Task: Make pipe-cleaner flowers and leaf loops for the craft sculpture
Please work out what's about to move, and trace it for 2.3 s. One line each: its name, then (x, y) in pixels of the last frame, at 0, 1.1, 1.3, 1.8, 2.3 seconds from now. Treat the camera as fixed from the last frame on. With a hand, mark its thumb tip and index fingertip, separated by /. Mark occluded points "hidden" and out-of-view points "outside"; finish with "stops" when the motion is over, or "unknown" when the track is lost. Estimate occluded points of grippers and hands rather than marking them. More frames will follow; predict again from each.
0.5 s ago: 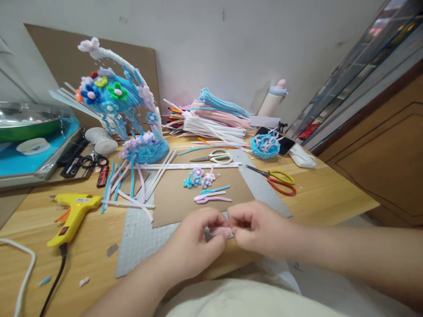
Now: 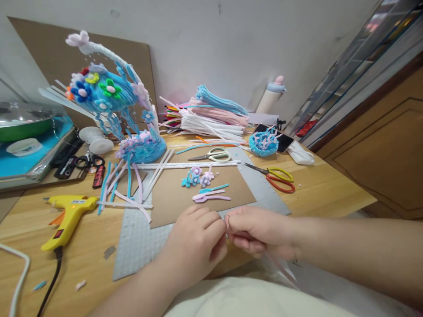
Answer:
long pale pink pipe cleaner: (272, 259) (263, 195) (262, 186) (266, 263) (269, 256)
left hand: (218, 235)/(221, 241) (225, 245)/(226, 252) (228, 249)/(228, 255) (221, 240)/(225, 243) (216, 235)/(221, 242)
right hand: (233, 232)/(233, 236) (234, 245)/(246, 254) (236, 255)/(250, 258) (237, 237)/(236, 240) (234, 234)/(233, 240)

